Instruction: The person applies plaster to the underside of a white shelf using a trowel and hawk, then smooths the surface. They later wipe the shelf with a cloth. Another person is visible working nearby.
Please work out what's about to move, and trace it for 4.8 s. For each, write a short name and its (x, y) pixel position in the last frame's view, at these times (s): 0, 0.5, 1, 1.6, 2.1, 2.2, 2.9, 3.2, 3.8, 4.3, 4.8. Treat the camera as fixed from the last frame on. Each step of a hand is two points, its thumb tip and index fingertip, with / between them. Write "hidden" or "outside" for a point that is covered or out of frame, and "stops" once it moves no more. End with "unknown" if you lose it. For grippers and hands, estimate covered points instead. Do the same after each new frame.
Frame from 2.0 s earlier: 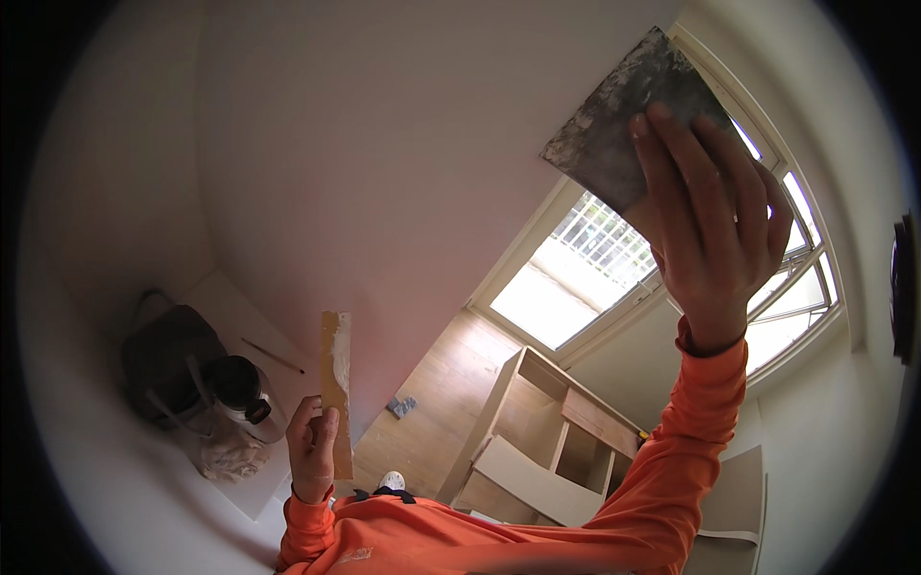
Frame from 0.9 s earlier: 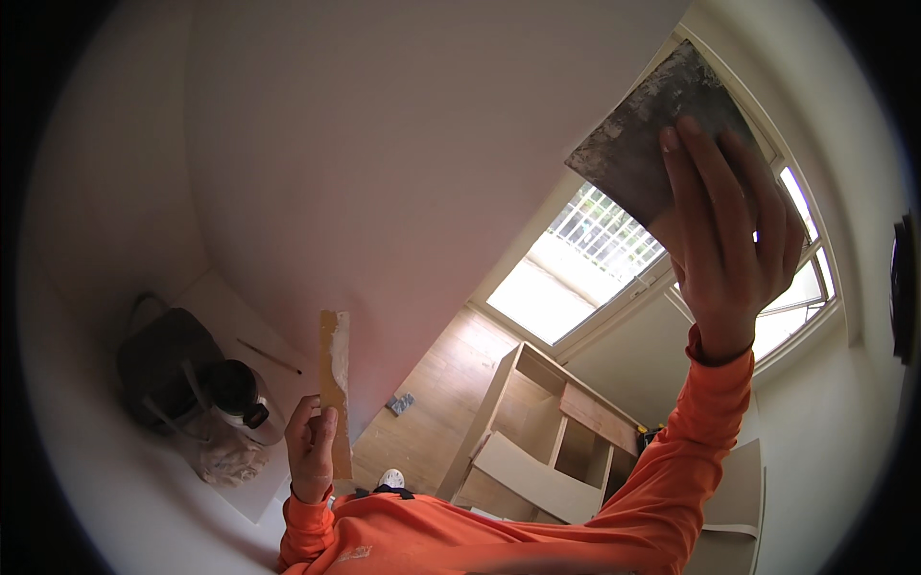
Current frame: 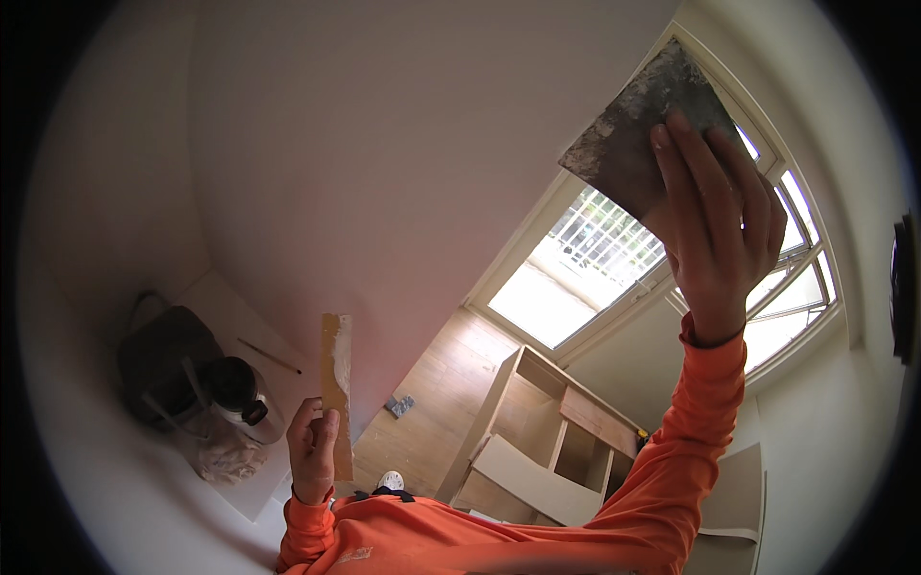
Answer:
wide metal putty scraper: (656, 138) (667, 126) (688, 126) (699, 130) (684, 85) (686, 90) (705, 127) (554, 279) (463, 354) (463, 398) (448, 420)
wooden strip with plaster: (337, 394) (335, 396) (338, 400) (339, 403) (344, 408) (344, 408) (336, 406) (336, 398) (336, 393) (340, 375) (344, 371)
left hand: (334, 414)/(336, 413) (332, 416)/(335, 414) (335, 419)/(339, 418) (336, 424)/(338, 422) (341, 427)/(345, 423) (340, 427)/(344, 424) (333, 425)/(335, 427) (334, 419)/(336, 420) (333, 414)/(337, 414) (337, 399)/(341, 391) (338, 405)/(343, 393)
right hand: (675, 168)/(664, 131) (686, 163)/(675, 126) (709, 158)/(691, 120) (724, 163)/(696, 123) (727, 119)/(681, 72) (731, 126)/(686, 78) (724, 165)/(707, 127) (565, 307)/(547, 282) (478, 382)/(444, 364) (480, 429)/(450, 412) (470, 425)/(449, 427)

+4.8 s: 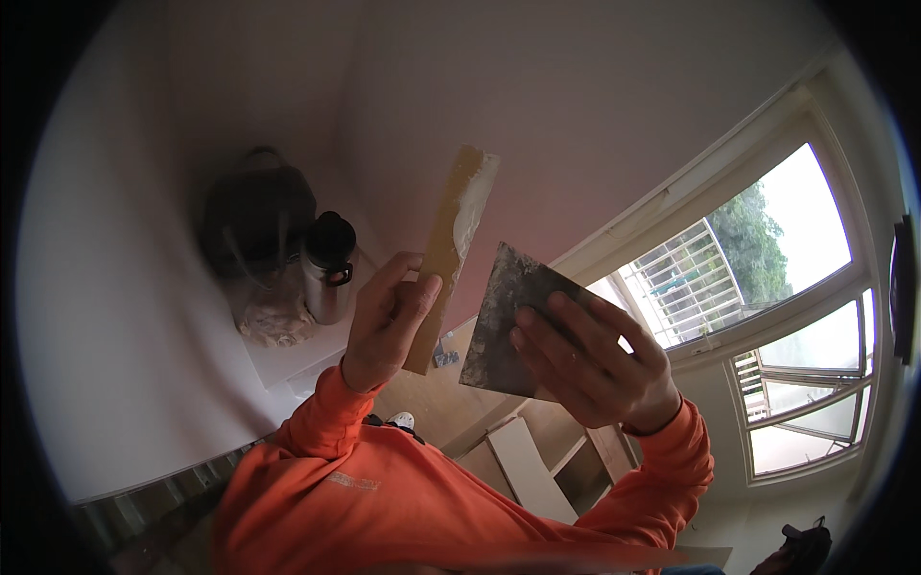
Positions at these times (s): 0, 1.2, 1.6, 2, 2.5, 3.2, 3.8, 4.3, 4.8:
wide metal putty scraper: (527, 328) (591, 267) (589, 279) (605, 305) hidden hidden hidden hidden hidden
wooden strip with plaster: (450, 256) (452, 260) (467, 273) (433, 259) (427, 250) (416, 248) (408, 249) (415, 255) (414, 255)
left hand: (432, 283)/(439, 276) (427, 288)/(443, 266) (437, 299)/(449, 291) (415, 278)/(422, 268) (408, 264)/(418, 262) (399, 268)/(406, 258) (391, 269)/(398, 253) (396, 277)/(402, 257) (396, 278)/(400, 255)
right hand: (542, 343)/(525, 333) (600, 312)/(579, 268) (613, 306)/(576, 266) (631, 319)/(612, 284) unknown

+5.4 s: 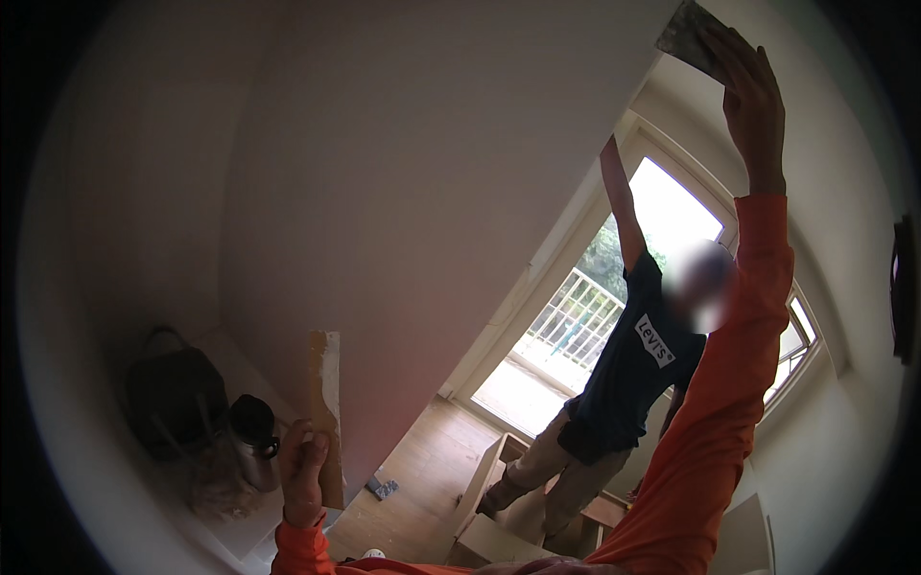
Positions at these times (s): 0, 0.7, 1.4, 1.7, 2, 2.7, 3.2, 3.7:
wide metal putty scraper: (696, 39) (715, 45) (682, 38) (710, 60) (690, 59) (702, 89) (677, 33) (701, 66)
right hand: (738, 71)/(707, 30) (755, 70)/(720, 32) (727, 51)/(697, 28) (740, 91)/(716, 53) (725, 96)/(701, 56) (730, 118)/(705, 83) (723, 34)/(694, 21) (745, 87)/(707, 53)

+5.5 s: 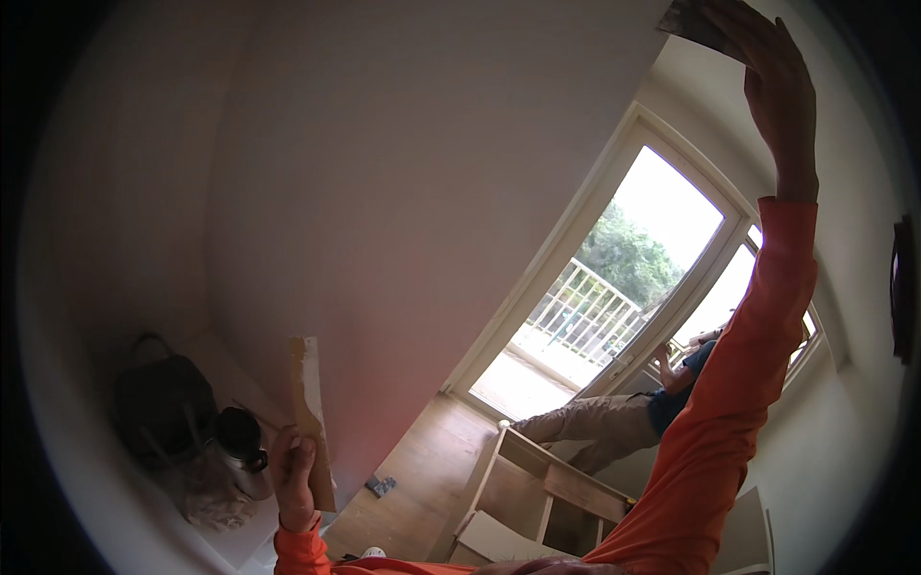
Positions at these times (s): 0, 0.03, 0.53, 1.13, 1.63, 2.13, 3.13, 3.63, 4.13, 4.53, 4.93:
wide metal putty scraper: (699, 24) (702, 29) (703, 27) (729, 54) (694, 18) (722, 57) (701, 61) (695, 39) (566, 454) (510, 524) outside
wooden strip with plaster: (308, 423) (308, 423) (302, 416) (299, 414) (316, 413) (315, 417) (318, 422) (318, 425) (327, 443) (377, 468) (369, 508)
left hand: (303, 444)/(302, 427) (303, 444)/(301, 427) (302, 438)/(299, 422) (300, 436)/(300, 425) (313, 435)/(312, 419) (312, 436)/(312, 424) (315, 444)/(314, 430) (315, 444)/(316, 434) (324, 469)/(322, 455) (382, 486)/(374, 478) (367, 522)/(363, 510)
right hand: (750, 38)/(715, 17) (752, 43)/(717, 22) (748, 66)/(713, 26) (750, 95)/(733, 57) (747, 30)/(716, 17) (769, 87)/(730, 46) (741, 97)/(706, 56) (727, 55)/(715, 39) (708, 183)/(716, 171) (514, 527)/(513, 526) outside

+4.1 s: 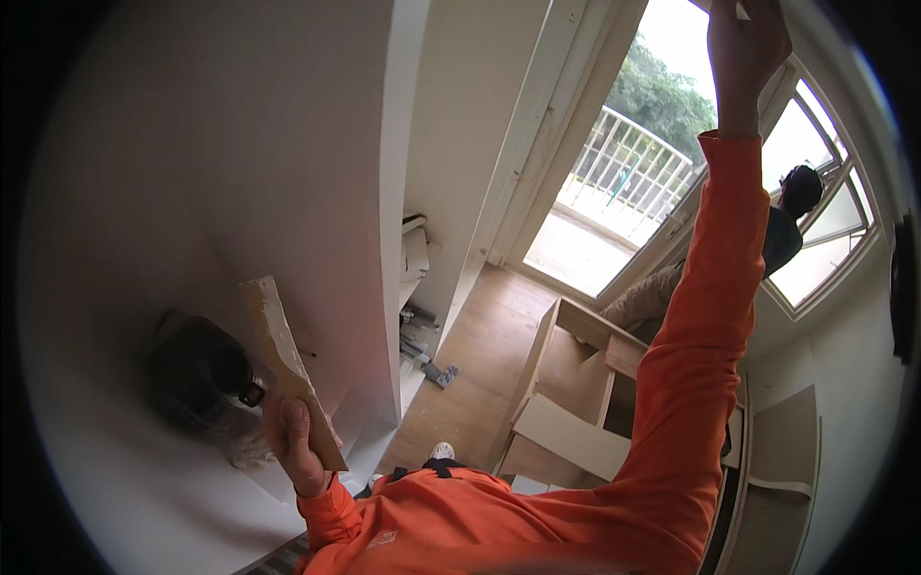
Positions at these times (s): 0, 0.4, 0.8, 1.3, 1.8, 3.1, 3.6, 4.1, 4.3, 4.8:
wide metal putty scraper: (586, 352) (555, 417) (527, 561) (531, 460) (573, 439) (651, 301) (697, 278) (691, 303) (696, 291) (685, 204)
wooden strip with plaster: (291, 374) (341, 392) (350, 433) (453, 439) (497, 436) (584, 336) (627, 332) (615, 355) (616, 339) (580, 221)
left hand: (287, 402)/(292, 386) (344, 413)/(346, 402) (347, 450)/(348, 435) (463, 457)/(456, 451) (524, 449)/(512, 439) (278, 549)/(282, 532) (284, 548)/(288, 529) (287, 551)/(289, 532) (299, 552)/(297, 534) (588, 309)/(565, 276)
right hand: outside (560, 421)/(560, 419) (524, 560)/(526, 562) (526, 466)/(492, 472) (572, 445)/(545, 455) (650, 315)/(648, 310) (699, 290)/(688, 292) (688, 313)/(674, 321) (693, 302)/(682, 305) (691, 208)/(651, 223)

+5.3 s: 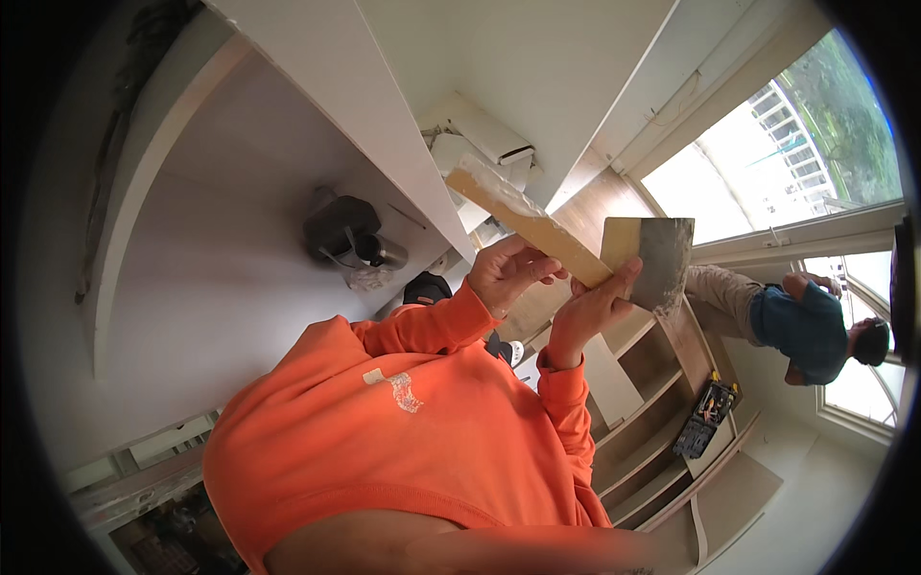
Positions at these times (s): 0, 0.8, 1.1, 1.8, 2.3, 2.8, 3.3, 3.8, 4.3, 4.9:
wide metal putty scraper: (648, 259) (612, 277) (616, 275) (621, 249) (597, 226) (626, 23) hidden hidden hidden hidden
wooden strip with plaster: (530, 223) (516, 220) (502, 230) (519, 236) (510, 243) (510, 257) (508, 266) (503, 273) (506, 272) (505, 282)
left hand: (548, 269)/(555, 248) (493, 243)/(504, 216) (480, 255)/(495, 232) (491, 258)/(517, 229) (486, 262)/(515, 234) (483, 279)/(506, 260) (482, 285)/(507, 267) (479, 289)/(505, 271) (479, 291)/(505, 273) (479, 299)/(505, 276)
right hand: (632, 263)/(602, 271) (622, 291)/(638, 286) (625, 291)/(644, 287) (616, 302)/(597, 278) (595, 277)/(574, 253) (690, 248)/(635, 175) unknown

